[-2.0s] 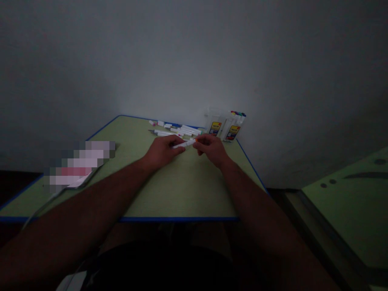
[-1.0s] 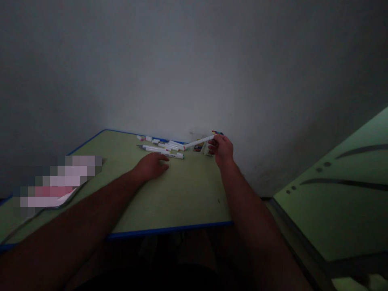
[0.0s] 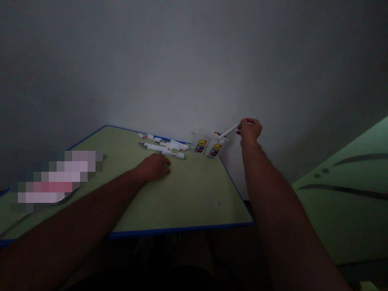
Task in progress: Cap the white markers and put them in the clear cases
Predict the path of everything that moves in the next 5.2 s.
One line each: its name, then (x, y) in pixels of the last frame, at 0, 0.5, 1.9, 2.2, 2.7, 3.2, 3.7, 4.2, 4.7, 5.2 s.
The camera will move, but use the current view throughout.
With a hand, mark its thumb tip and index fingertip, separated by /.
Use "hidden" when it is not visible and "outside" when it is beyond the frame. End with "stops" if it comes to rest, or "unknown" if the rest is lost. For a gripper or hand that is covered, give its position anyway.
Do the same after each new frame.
white marker with green tip: (174, 154) (174, 154) (174, 154) (174, 154) (174, 154) (174, 154) (173, 160) (177, 158) (185, 149) (190, 147)
left hand: (170, 170)/(171, 166) (170, 170)/(170, 165) (170, 170)/(170, 165) (170, 170)/(170, 165) (153, 153)/(152, 153) (151, 155)/(150, 153) (151, 154)/(151, 153) (152, 154)/(152, 154) (169, 163)/(169, 157) (176, 160)/(184, 153)

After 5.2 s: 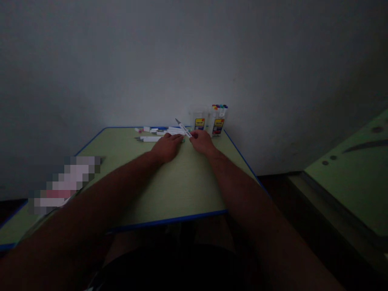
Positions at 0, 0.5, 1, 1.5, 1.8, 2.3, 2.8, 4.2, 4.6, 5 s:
white marker with green tip: (185, 130) (183, 131) (180, 132) (174, 132) (173, 132) (173, 132) (173, 133) (172, 138) stops
white marker cap with green end: (182, 140) (173, 149) (155, 143) (154, 141) (151, 141) stops
left hand: (176, 148)/(184, 138) (171, 152)/(173, 152) (156, 146)/(157, 139) (155, 146)/(155, 141) (153, 145)/(154, 137) (152, 142)/(151, 136) (148, 139)/(146, 137) stops
right hand: (191, 138)/(188, 135) (190, 139)/(186, 137) (188, 140)/(184, 136) (184, 143)/(180, 138) (182, 143)/(179, 139) (182, 143)/(179, 139) (181, 144)/(179, 141) (176, 149)/(177, 141) stops

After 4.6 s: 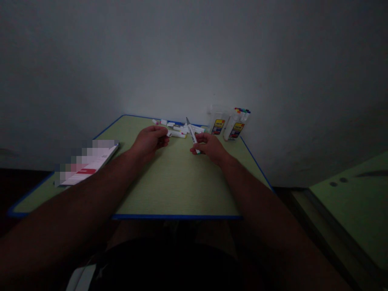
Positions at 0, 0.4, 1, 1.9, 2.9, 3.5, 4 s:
white marker with green tip: (193, 136) (193, 136) (193, 138) (188, 143) (187, 145) (186, 142) (190, 136)
right hand: (192, 146)/(194, 139) (192, 144)/(193, 140) (193, 146)/(193, 141) (193, 149)/(193, 147) (191, 151)/(191, 149) (190, 146)/(194, 143) (194, 141)/(200, 134)

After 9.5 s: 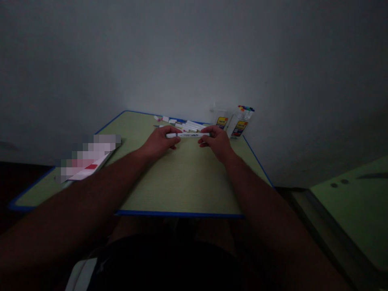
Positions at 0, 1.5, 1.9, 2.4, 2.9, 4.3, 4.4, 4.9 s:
left hand: (182, 140)/(181, 135) (182, 139)/(180, 136) (182, 138)/(179, 132) (177, 134)/(176, 129) (177, 135)/(175, 131) (174, 133)/(174, 132) stops
right hand: (199, 136)/(202, 132) (195, 137)/(197, 134) (201, 134)/(204, 131) (205, 132)/(210, 128) (206, 132)/(210, 128) (204, 129)/(207, 130) (201, 132)/(205, 129) (199, 134)/(203, 132)

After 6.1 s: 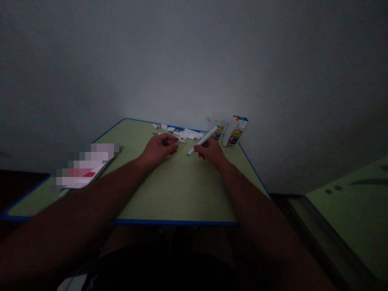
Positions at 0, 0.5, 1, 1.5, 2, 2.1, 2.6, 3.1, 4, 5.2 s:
white marker with green tip: (201, 141) (198, 144) (191, 143) (192, 140) (220, 125) (229, 120) (261, 109) (252, 113) (237, 126) hidden
white marker cap with green end: (214, 129) (213, 136) (210, 138) (208, 136) hidden hidden hidden hidden hidden hidden
left hand: (179, 146)/(178, 141) (183, 155)/(184, 148) (177, 150)/(178, 146) (176, 148)/(178, 144) (181, 159)/(182, 150) (181, 159)/(181, 151) (181, 161)/(184, 154) stops
right hand: (193, 147)/(197, 146) (191, 144)/(192, 145) (200, 137)/(203, 137) (207, 133)/(207, 135) (238, 119)/(239, 122) (249, 114)/(251, 118) (283, 96)/(289, 95) (267, 98)/(271, 95) (242, 119)/(242, 118) (242, 120)/(242, 120)

